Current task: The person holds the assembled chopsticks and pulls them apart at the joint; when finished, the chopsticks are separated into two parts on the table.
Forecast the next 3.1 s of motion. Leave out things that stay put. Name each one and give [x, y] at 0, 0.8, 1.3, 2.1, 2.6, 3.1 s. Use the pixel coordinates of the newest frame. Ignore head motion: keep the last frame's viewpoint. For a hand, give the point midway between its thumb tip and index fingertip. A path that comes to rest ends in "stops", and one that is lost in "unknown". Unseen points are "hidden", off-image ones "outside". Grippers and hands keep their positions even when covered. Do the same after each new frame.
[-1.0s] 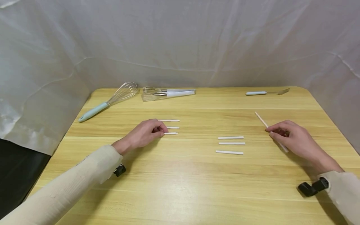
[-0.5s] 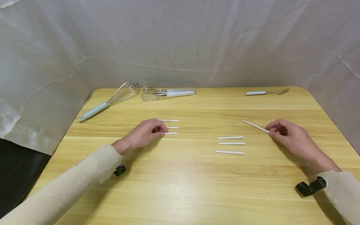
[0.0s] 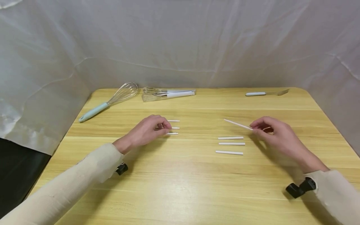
white chopstick tip half: [236, 124] [199, 137] [196, 138] [192, 139] [192, 139] [191, 141]
white chopstick handle half: [259, 131] [223, 140] [222, 141] [218, 139] [216, 139] [215, 142]
left hand: [171, 130] [191, 137] [193, 139] [198, 141] [199, 141] [198, 143]
right hand: [253, 129] [221, 139] [214, 140] [211, 141] [208, 141] [209, 144]

